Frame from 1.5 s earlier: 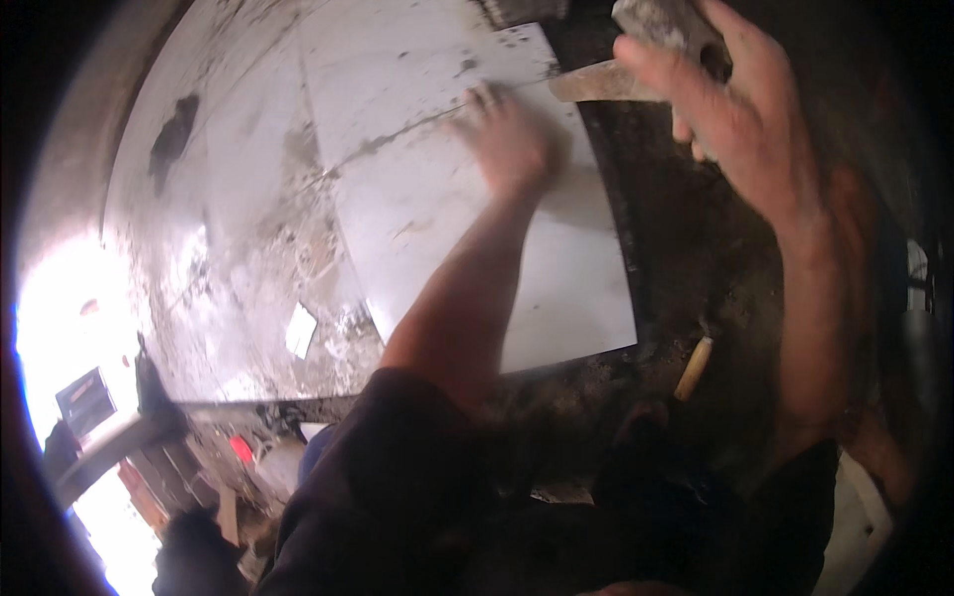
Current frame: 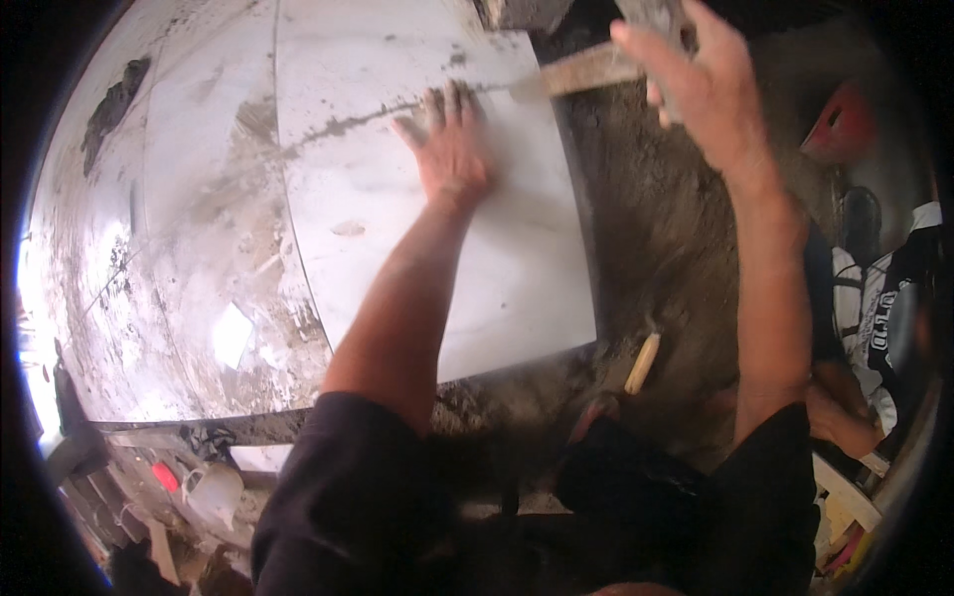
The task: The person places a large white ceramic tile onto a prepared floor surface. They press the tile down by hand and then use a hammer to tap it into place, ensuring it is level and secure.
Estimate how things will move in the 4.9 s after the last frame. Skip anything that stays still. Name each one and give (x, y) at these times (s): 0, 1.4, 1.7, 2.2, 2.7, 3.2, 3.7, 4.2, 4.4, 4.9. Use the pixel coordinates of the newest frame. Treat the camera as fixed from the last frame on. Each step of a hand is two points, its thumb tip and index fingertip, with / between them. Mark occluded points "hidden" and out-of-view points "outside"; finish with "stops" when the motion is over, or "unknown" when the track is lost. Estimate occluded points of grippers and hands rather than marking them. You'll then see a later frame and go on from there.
hammer with wooden handle: (614, 63) (775, 108) (681, 68) (680, 80) (689, 88) (701, 89) (700, 92) (683, 107) (740, 169) (713, 358)
right hand: (611, 41)/(628, 37) (762, 57)/(756, 58) (714, 49)/(713, 54) (727, 68)/(721, 72) (741, 91)/(729, 88) (751, 95)/(742, 89) (754, 99)/(743, 95) (735, 100)/(729, 100) (781, 161)/(779, 151) (753, 381)/(767, 339)

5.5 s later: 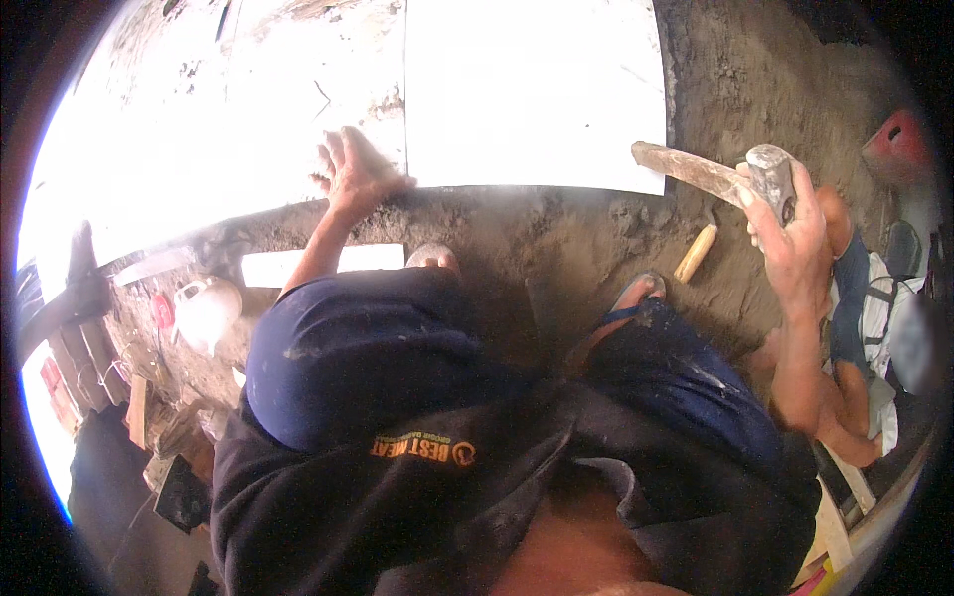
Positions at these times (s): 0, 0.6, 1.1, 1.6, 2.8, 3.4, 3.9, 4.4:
hammer with wooden handle: (720, 180) (626, 240) (582, 274) (745, 264) (715, 285) (776, 120) outside (589, 3)
left hand: (410, 182)/(352, 131) (415, 170)/(354, 124) (419, 193)/(357, 133) (405, 194)/(350, 139) (402, 203)/(347, 142) (412, 199)/(347, 143) (427, 195)/(358, 137) (425, 184)/(353, 134)
right hand: (748, 191)/(753, 161) (627, 335)/(620, 283) (599, 365)/(587, 352) (787, 304)/(780, 286) (759, 316)/(750, 309) (813, 122)/(816, 107) outside outside

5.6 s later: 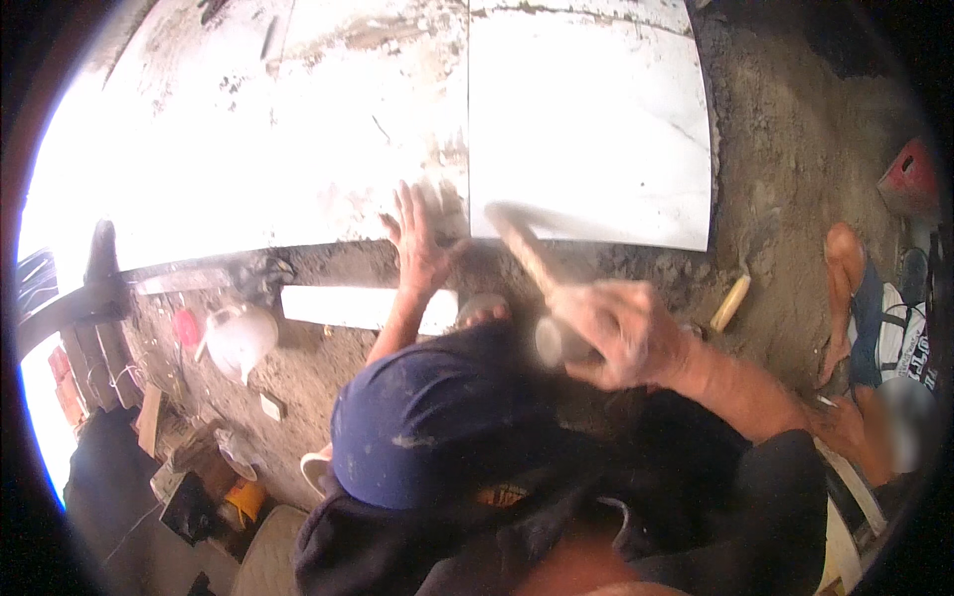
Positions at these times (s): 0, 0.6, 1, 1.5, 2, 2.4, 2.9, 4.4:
hammer with wooden handle: (537, 273) (778, 262) (789, 307) (777, 304) (753, 290) (748, 288) (797, 261) outside
left hand: (471, 242)/(411, 188) (460, 238)/(398, 182) (453, 240)/(398, 186) (454, 241)/(396, 186) (462, 241)/(404, 187) (470, 240)/(408, 182) (512, 141)/(472, 99) (508, 118)/(471, 81)
right hand: (555, 365)/(555, 303) (829, 255)/(817, 243) (836, 321)/(827, 315) (816, 327)/(805, 319) (805, 314)/(794, 305) (799, 307)/(790, 297) (851, 270)/(847, 249) outside

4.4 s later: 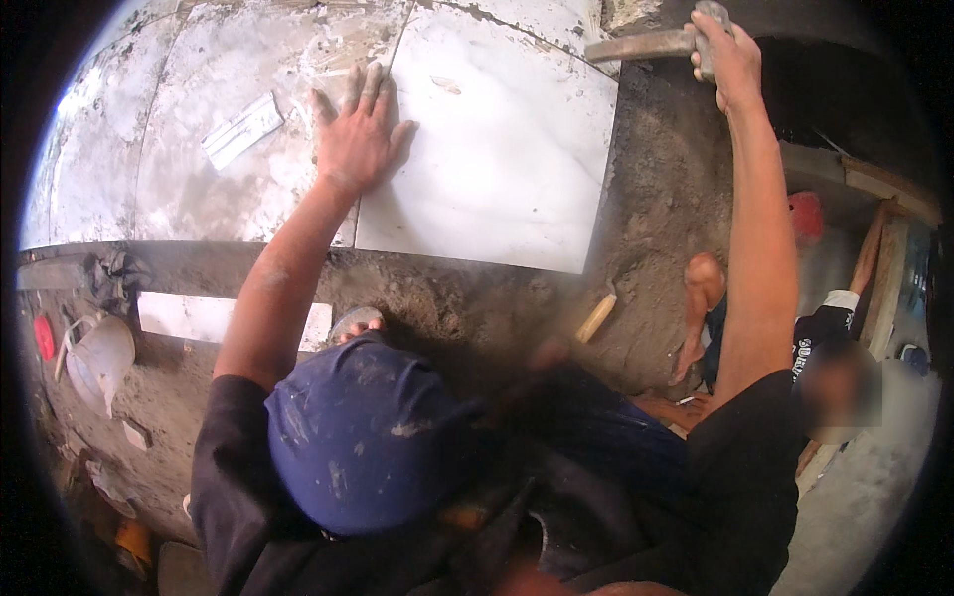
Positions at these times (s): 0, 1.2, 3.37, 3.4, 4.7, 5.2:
hammer with wooden handle: (663, 43) (587, 212) (652, 330) (650, 333) (659, 330) (659, 330)
trowel with yellow handle: (613, 294) (613, 294) (613, 294) (613, 294) (607, 294) (676, 262)
left hand: (413, 122)/(386, 74) (401, 129)/(386, 78) (481, 166)/(482, 61) (506, 168)/(512, 64) (498, 177)/(520, 118) (392, 134)/(382, 76)
right hand: (697, 16)/(694, 22) (564, 266)/(564, 219) (605, 362)/(616, 339) (602, 365)/(613, 342) (580, 322)/(597, 313) (666, 273)/(663, 272)

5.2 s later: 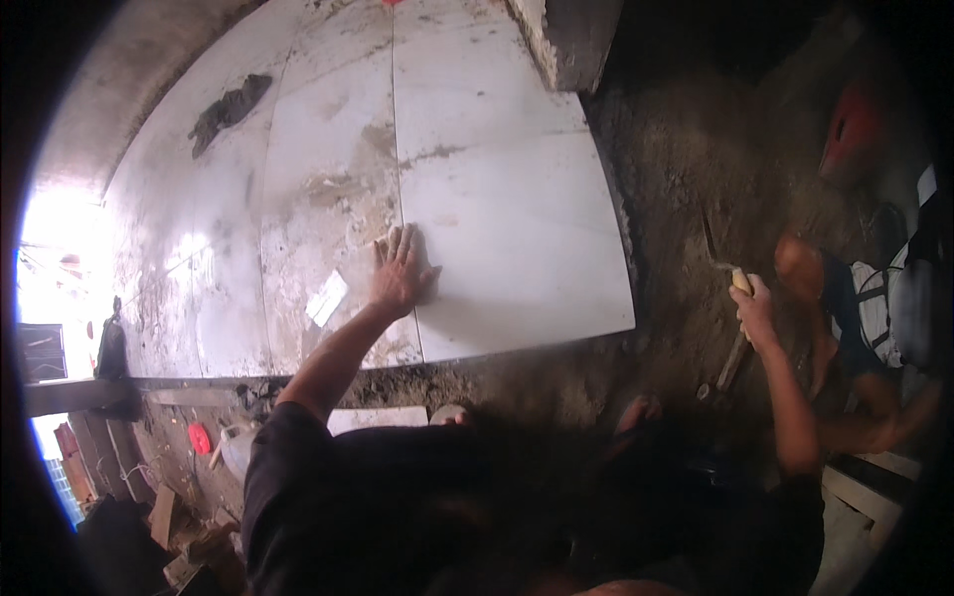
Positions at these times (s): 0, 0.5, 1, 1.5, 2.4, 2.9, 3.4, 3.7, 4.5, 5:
trowel with yellow handle: (733, 268) (653, 177) (636, 134) (626, 134) (667, 207) (698, 274) (685, 340) (702, 241) (697, 328) (699, 320)
left hand: (436, 268)/(410, 228) (439, 251)/(399, 217) (437, 250)/(396, 216) (436, 252)/(395, 218) (440, 250)/(400, 216) (426, 244)/(386, 204) (553, 442)/(494, 245) (532, 441)/(550, 329) (507, 432)/(538, 335) (513, 440)/(533, 348)
right hand: (735, 284)/(736, 284) (669, 180)/(674, 189) (649, 139)/(655, 158) (639, 134)/(651, 149) (678, 209)/(683, 227) (709, 284)/(712, 286) (700, 361)/(702, 338) (710, 271)/(716, 241) (707, 336)/(712, 325) (708, 337)/(712, 323)

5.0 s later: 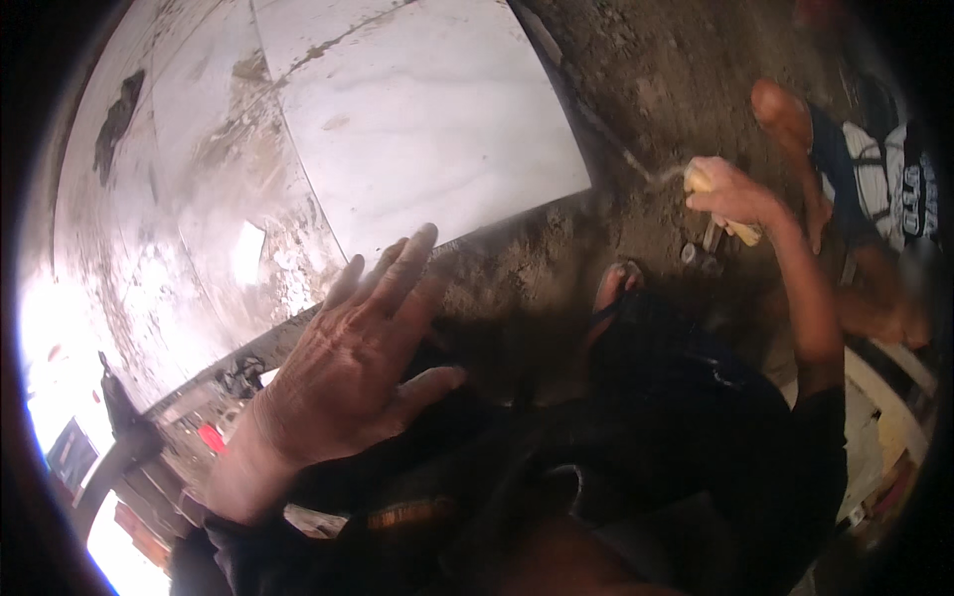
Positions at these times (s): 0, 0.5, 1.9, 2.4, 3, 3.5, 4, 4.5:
trowel with yellow handle: (671, 174) (645, 132) (644, 114) (637, 145) outside outside outside (573, 3)
left hand: (445, 376)/(437, 253) (452, 381)/(444, 258) (444, 396)/(436, 292) (442, 397)/(442, 286) (448, 368)/(447, 259) (448, 373)/(451, 261) (442, 365)/(444, 252) (458, 382)/(454, 269)
right hand: (686, 195)/(688, 177) (662, 147)/(661, 125) (651, 130)/(664, 121) (642, 160)/(655, 151) (548, 5)/outside outside outside (585, 2)/(592, 16)

